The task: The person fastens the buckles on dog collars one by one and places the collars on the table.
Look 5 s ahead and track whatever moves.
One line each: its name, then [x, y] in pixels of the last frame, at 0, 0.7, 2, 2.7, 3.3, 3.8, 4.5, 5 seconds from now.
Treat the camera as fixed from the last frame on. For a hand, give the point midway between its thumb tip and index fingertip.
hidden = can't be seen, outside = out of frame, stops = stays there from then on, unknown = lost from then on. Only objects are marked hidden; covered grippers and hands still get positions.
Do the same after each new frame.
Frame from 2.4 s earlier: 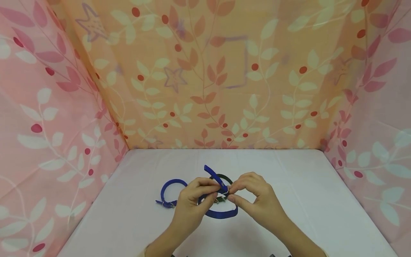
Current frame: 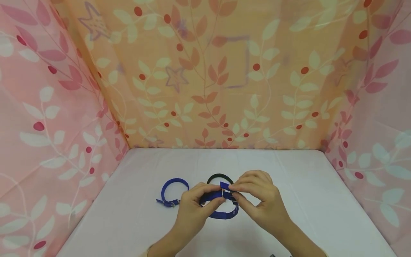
blue dog collar: [221, 203] [218, 204] [217, 194] [220, 186] [224, 184] [224, 184] [226, 184] [226, 181]
left hand: [223, 196] [220, 196] [212, 189] [208, 184] [209, 183] [208, 180] stops
right hand: [231, 193] [234, 197] [232, 195] [239, 191] [241, 188] [242, 190] [241, 185] [241, 182]

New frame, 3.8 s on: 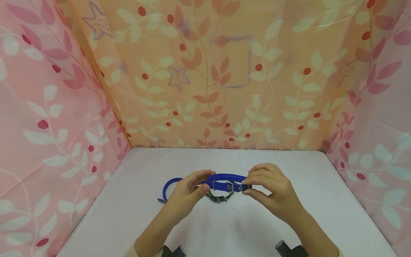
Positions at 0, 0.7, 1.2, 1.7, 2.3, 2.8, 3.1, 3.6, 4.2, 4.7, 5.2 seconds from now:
blue dog collar: [227, 183] [228, 183] [229, 180] [232, 175] [247, 171] [262, 173] [266, 174] [268, 177] [268, 180] [267, 182] [267, 183]
left hand: [211, 179] [211, 179] [211, 177] [214, 174] [232, 171] [248, 172] [254, 173] [258, 175] [258, 180] [257, 183] [257, 184]
right hand: [244, 189] [243, 185] [243, 182] [247, 176] [262, 174] [275, 176] [280, 177] [281, 179] [280, 183] [279, 186] [279, 186]

